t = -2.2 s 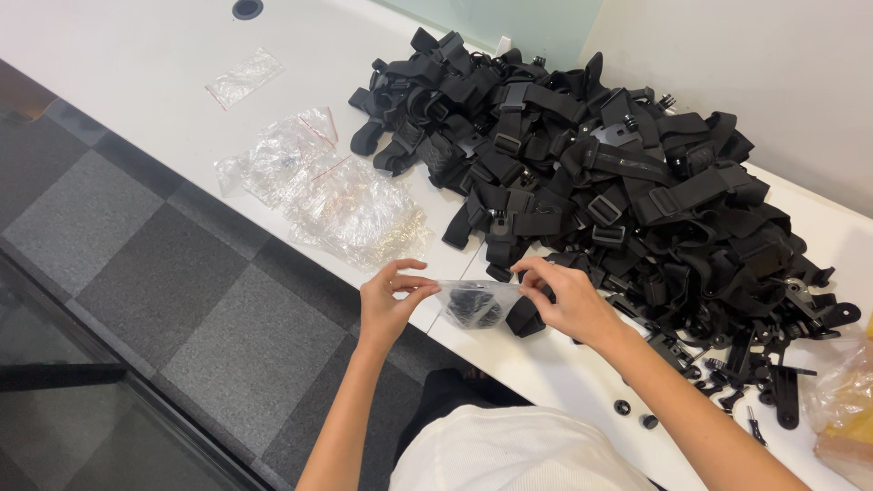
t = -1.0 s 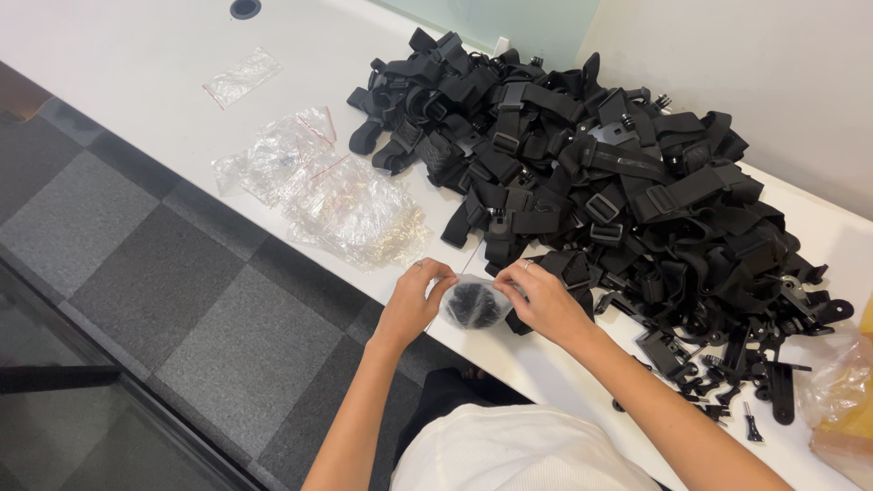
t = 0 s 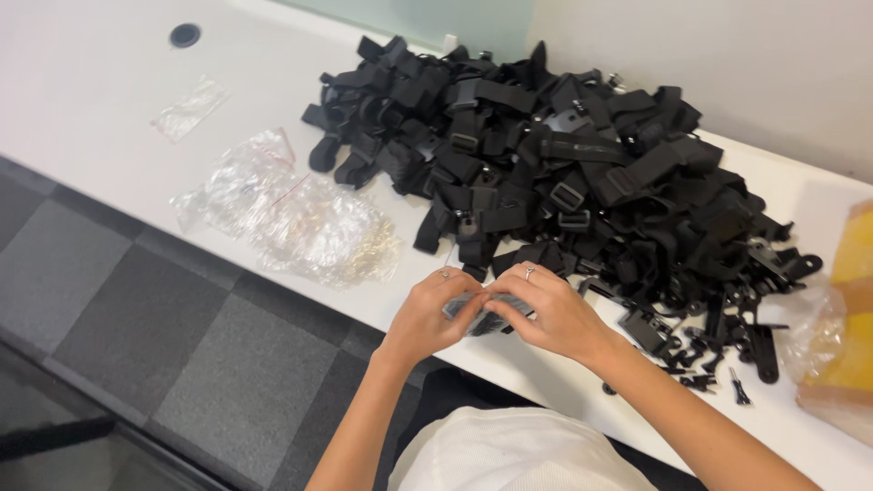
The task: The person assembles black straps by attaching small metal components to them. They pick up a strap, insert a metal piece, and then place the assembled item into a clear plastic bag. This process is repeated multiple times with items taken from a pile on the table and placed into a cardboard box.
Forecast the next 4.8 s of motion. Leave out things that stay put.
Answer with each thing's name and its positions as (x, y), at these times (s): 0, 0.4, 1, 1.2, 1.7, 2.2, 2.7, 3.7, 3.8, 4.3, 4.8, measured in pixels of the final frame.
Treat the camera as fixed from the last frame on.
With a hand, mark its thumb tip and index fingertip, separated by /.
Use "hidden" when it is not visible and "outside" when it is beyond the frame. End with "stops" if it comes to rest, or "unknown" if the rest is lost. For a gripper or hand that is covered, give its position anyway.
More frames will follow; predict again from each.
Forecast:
clear zip bag with black strap inside: (480, 314) (620, 310) outside outside outside outside outside hidden hidden hidden hidden
black elastic strap with plastic mount: hidden hidden hidden hidden hidden hidden hidden (457, 122) (466, 126) (560, 258) (589, 306)
left hand: (482, 299)/(477, 296) (592, 300)/(588, 294) outside outside (872, 243)/(862, 253) (753, 258)/(745, 264) (591, 229)/(571, 206) (452, 133)/(446, 143) (460, 124)/(460, 132) (558, 319)/(545, 303) (598, 349)/(589, 265)
right hand: (492, 304)/(493, 293) (611, 302)/(659, 300) (866, 381)/outside outside outside outside (773, 263)/(768, 236) (583, 236)/(588, 216) (574, 243)/(577, 225) (583, 255)/(573, 249) (614, 303)/(597, 288)

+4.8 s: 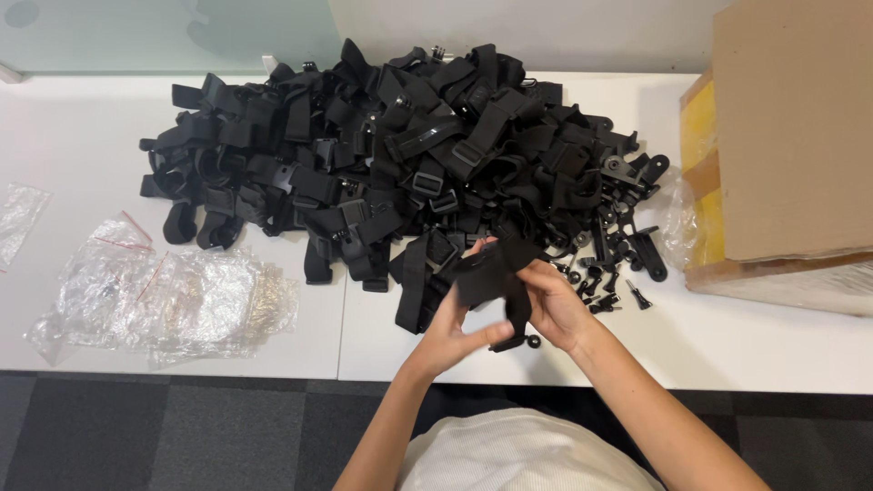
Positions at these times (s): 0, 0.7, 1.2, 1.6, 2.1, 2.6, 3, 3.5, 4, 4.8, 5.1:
black elastic strap with plastic mount: (496, 282) (532, 302) (472, 284) (475, 280) stops
black thumb screw with metal shaft: (532, 294) (532, 294) (532, 294) (532, 294) (528, 279) (538, 279) (543, 282) (492, 251) (490, 245) (497, 255) (495, 250)
left hand: (508, 328)/(481, 246) (519, 309)/(495, 295) (480, 281)/(451, 260) (475, 285)/(470, 266) (470, 276)/(467, 258) (463, 272)/(461, 252) (461, 275)/(459, 254) (465, 271)/(462, 248) (472, 265)/(469, 241) (476, 270)/(482, 243) (474, 261)/(478, 235)
right hand: (521, 268)/(504, 258) (518, 305)/(502, 316) (577, 312)/(576, 299) (557, 294)/(536, 283) (556, 295)/(524, 279) (552, 292)/(537, 284) (554, 295)/(536, 280) (508, 252)/(513, 238) (505, 249)/(504, 229) (518, 242)/(509, 239) (515, 256)/(516, 238)

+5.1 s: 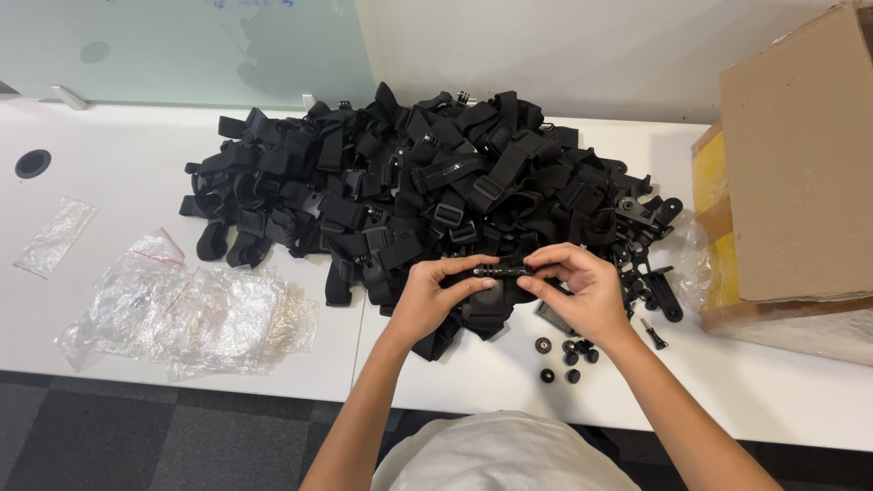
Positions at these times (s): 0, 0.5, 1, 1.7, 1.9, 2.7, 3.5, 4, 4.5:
black elastic strap with plastic mount: (486, 299) (507, 297) (523, 307) (506, 303) (496, 314) (489, 321) (495, 324) (494, 324) (507, 330)
black thumb screw with metal shaft: (511, 271) (533, 272) (547, 278) (532, 277) (522, 284) (518, 294) (522, 298) (518, 293) (518, 289)
left hand: (489, 283)/(494, 260) (510, 284)/(516, 260) (526, 291)/(529, 269) (507, 291)/(513, 267) (498, 298)/(502, 273) (492, 305)/(498, 282) (496, 310)/(502, 285) (498, 308)/(500, 287) (505, 306)/(503, 287)
right hand: (528, 280)/(530, 264) (539, 285)/(549, 264) (561, 255)/(562, 276) (552, 285)/(554, 279) (542, 278)/(546, 296) (534, 272)/(535, 302) (537, 282)/(533, 289) (535, 292)/(527, 282) (535, 285)/(530, 285)

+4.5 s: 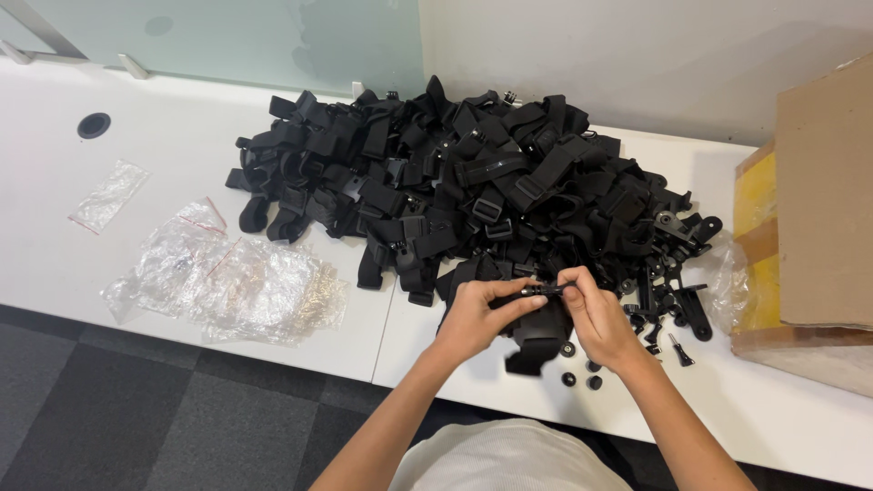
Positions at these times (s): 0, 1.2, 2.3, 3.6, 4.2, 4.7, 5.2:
black elastic strap with plastic mount: (537, 327) (524, 305) (540, 319) (587, 329) (546, 353) (529, 347) (531, 351)
left hand: (538, 303)/(536, 285) (473, 266)/(444, 249) (485, 302)/(512, 297) (570, 321)/(547, 301) (519, 381)/(536, 373) (491, 371)/(502, 362) (324, 302)/(305, 289)
right hand: (568, 286)/(561, 286) (551, 304)/(552, 273) (539, 319)/(564, 284) (594, 327)/(612, 278) (562, 329)/(537, 351) (547, 333)/(550, 324) (512, 290)/(514, 277)

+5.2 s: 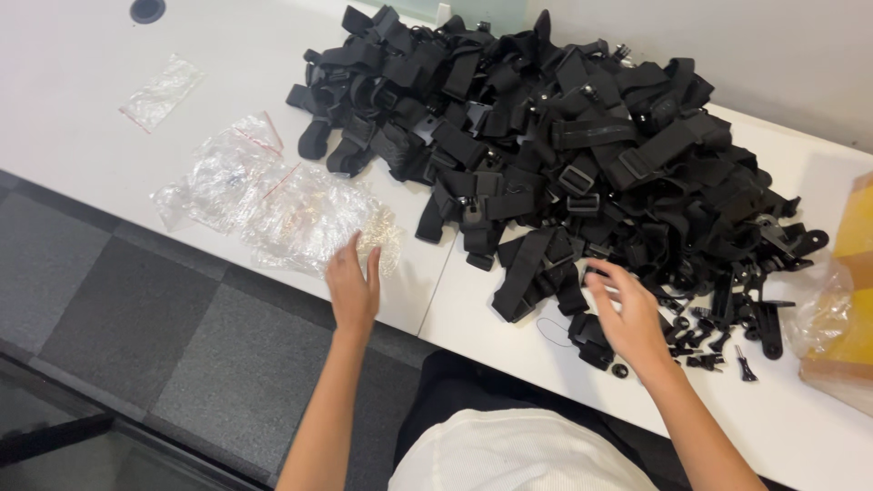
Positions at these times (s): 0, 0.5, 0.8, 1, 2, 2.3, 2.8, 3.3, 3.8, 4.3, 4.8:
clear plastic zip bag: (341, 222) (341, 222) (338, 219) (335, 189) (544, 246) (572, 249) (607, 258) (601, 263) (572, 268) (558, 291) (555, 298)
left hand: (374, 254)/(355, 237) (343, 238)/(339, 229) (344, 219)/(336, 207) (328, 204)/(344, 192) (461, 222)/(470, 212) (539, 236)/(542, 223) (602, 268)/(591, 262) (571, 265)/(566, 259) (558, 274)/(565, 273) (530, 287)/(548, 265) (526, 299)/(542, 275)
right hand: (591, 277)/(591, 262) (501, 271)/(498, 247) (495, 270)/(493, 246) (481, 264)/(482, 237) (586, 255)/(583, 238) (607, 261)/(609, 247) (595, 280)/(603, 268) (634, 260)/(640, 253) (601, 276)/(587, 268) (597, 346)/(606, 304) (585, 367)/(573, 324)

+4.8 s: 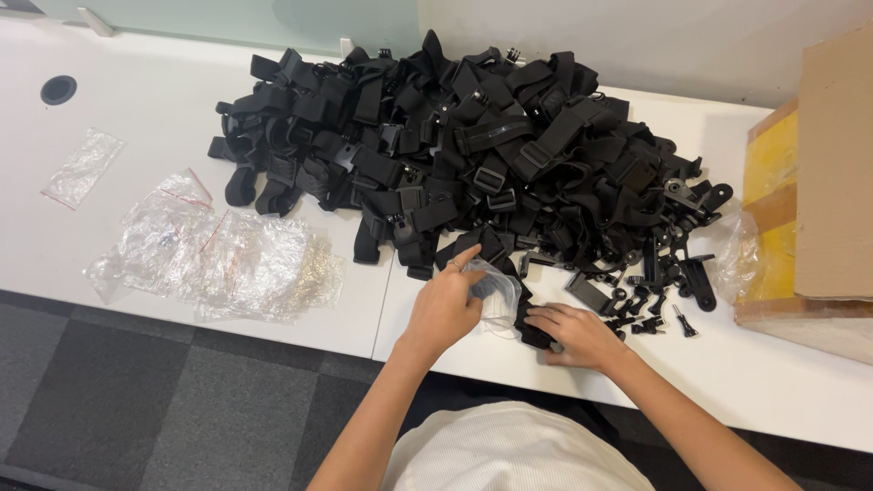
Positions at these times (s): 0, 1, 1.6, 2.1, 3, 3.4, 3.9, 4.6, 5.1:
black elastic strap with plastic mount: (539, 326) (521, 303) (511, 287) (510, 267) (498, 295) (490, 290) (478, 294) stops
clear plastic zip bag: (494, 296) (478, 270) (467, 268) (473, 281) (452, 276) (451, 280) (474, 289) stops
left hand: (467, 302)/(479, 277) (473, 311)/(487, 282) (489, 314)/(484, 261) (495, 312)/(494, 255) (472, 317)/(483, 283) (476, 321)/(485, 281) (473, 319)/(470, 275) (455, 301)/(457, 280) (455, 288)/(444, 295)
right hand: (547, 359)/(528, 319) (534, 296)/(522, 275) (497, 302)/(505, 254) (514, 290)/(538, 233) (491, 313)/(494, 261) (483, 305)/(501, 279) (496, 314)/(494, 298) (507, 294)/(509, 290) (520, 312)/(490, 276)

